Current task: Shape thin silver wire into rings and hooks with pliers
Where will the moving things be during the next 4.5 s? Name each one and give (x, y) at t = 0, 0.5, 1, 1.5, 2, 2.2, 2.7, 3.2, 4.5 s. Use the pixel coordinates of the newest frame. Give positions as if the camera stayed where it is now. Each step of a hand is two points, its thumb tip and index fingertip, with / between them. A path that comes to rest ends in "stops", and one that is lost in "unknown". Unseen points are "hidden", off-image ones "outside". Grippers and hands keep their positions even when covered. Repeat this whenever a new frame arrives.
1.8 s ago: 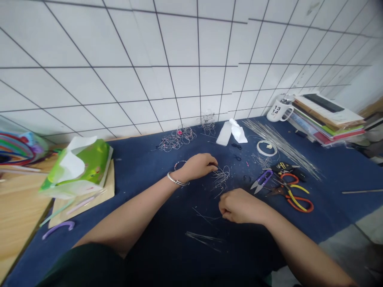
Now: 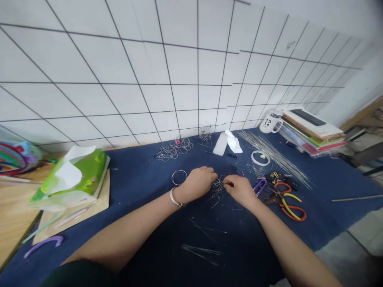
left hand: (211, 179)/(213, 181) (215, 177)/(221, 177) (220, 178)/(221, 179) (222, 179)/(222, 179) (222, 179)/(221, 179) (221, 179)/(221, 179) (216, 183)/(219, 183) (214, 179)/(216, 180) (201, 215)/(203, 216)
right hand: (229, 185)/(225, 186) (227, 182)/(225, 182) (225, 180)/(225, 180) (225, 180)/(224, 179) (225, 180)/(224, 179) (224, 180)/(224, 178) (230, 176)/(229, 176) (224, 191)/(221, 193) (211, 256)/(206, 252)

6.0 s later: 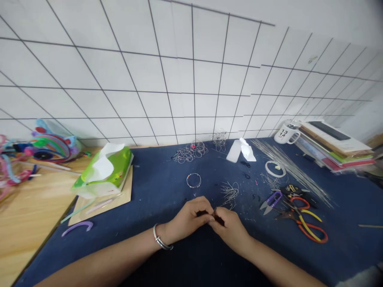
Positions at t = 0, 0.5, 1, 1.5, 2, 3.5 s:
bundle of short straight silver wires: (212, 217) (204, 198) (215, 209) (216, 219) (215, 220) (217, 223)
left hand: (213, 217)/(212, 219) (205, 199)/(205, 202) (213, 214)/(213, 217) (216, 223)/(220, 224) (215, 225)/(216, 230) (219, 229)/(216, 233)
right hand: (212, 219)/(215, 223) (219, 220)/(219, 223) (226, 211)/(219, 197) (224, 223)/(215, 207) (220, 226)/(215, 215) (221, 225)/(217, 224)

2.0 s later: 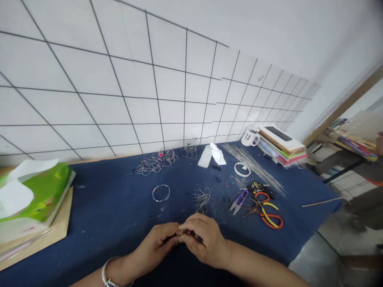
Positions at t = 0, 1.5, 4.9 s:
bundle of short straight silver wires: (181, 234) (181, 238) (122, 183)
left hand: (183, 239)/(184, 243) (186, 241)/(184, 246) (117, 183)/(116, 186)
right hand: (185, 239)/(180, 228) (186, 238)/(183, 238) (186, 231)/(185, 235)

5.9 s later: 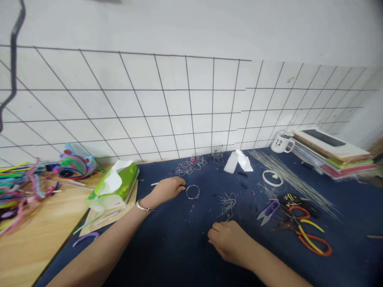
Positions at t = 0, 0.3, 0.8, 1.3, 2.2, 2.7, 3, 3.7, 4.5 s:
silver wire ring: (193, 192) (193, 193) (196, 195) (203, 204) (205, 210) stops
large tangle of silver wire scraps: (190, 165) (190, 165) (190, 165) (190, 165) (190, 165) (194, 163) (192, 166) (206, 164) (228, 205)
left hand: (184, 187)/(185, 186) (194, 186)/(195, 186) (197, 187)/(199, 188) (203, 198)/(207, 199) (211, 192)/(211, 193) (199, 169)/(200, 161) (195, 172)/(198, 169) (199, 173)/(201, 170) (233, 217)/(241, 215)
right hand: (214, 240)/(215, 241) (214, 241)/(215, 242) (215, 240)/(216, 240) (217, 234)/(218, 236) (222, 224)/(223, 226) (221, 228)/(222, 229) (221, 228)/(222, 230) (221, 227)/(222, 228) (235, 220)/(237, 191)

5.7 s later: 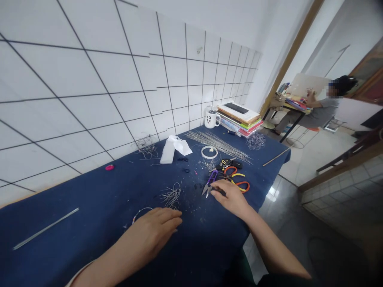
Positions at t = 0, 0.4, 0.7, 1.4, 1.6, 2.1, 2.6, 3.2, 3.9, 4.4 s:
silver wire ring: (143, 218) (143, 218) (143, 218) (143, 218) (143, 218) (143, 218) (142, 218) (144, 226) (144, 237) (144, 237)
yellow-handled pliers: (233, 179) (233, 179) (233, 179) (229, 189) (227, 192) (226, 191) (227, 189) (226, 188) (236, 188) (212, 209)
left hand: (174, 228)/(185, 223) (151, 221)/(157, 208) (144, 210)/(149, 200) (136, 201)/(142, 196) (136, 202)/(142, 197) (132, 204)/(140, 199) (132, 211)/(135, 208) (138, 215)/(139, 217) (143, 219)/(144, 220) (169, 192)/(172, 187)
right hand: (215, 193)/(211, 186) (235, 195)/(233, 186) (235, 195)/(232, 188) (233, 198)/(232, 190) (233, 200)/(229, 192) (228, 198)/(230, 183) (229, 196)/(231, 181) (227, 197)/(231, 182) (238, 196)/(239, 183) (216, 219)/(210, 202)

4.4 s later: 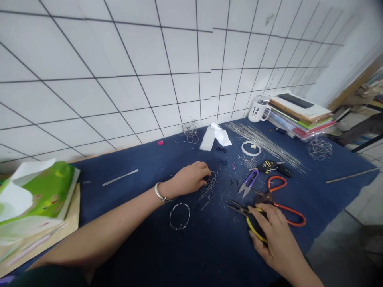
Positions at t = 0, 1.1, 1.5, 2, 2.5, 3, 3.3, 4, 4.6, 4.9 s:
yellow-handled pliers: (251, 217) (246, 223) (246, 223) (246, 223) (246, 223) (246, 223) (246, 223) (246, 223) (248, 225) (248, 226)
U-shaped silver wire hook: hidden hidden hidden (210, 171) (210, 173) (208, 168) (207, 166) (207, 163) (203, 167) (209, 175)
left hand: (208, 181)/(210, 178) (204, 170)/(207, 170) (205, 169)/(207, 170) (207, 172)/(209, 171) (208, 173)/(210, 174) (207, 170)/(209, 172) (206, 167)/(207, 169) (204, 162)/(205, 164) (201, 163)/(200, 167) (208, 171)/(207, 176)
right hand: (255, 232)/(250, 209) (218, 176)/(216, 171) (215, 173)/(215, 171) (217, 173)/(213, 169) (215, 169)/(212, 169) (213, 170)/(210, 165) (213, 169)/(207, 158) (214, 167)/(211, 167) (244, 228)/(248, 203) (252, 245)/(246, 222)

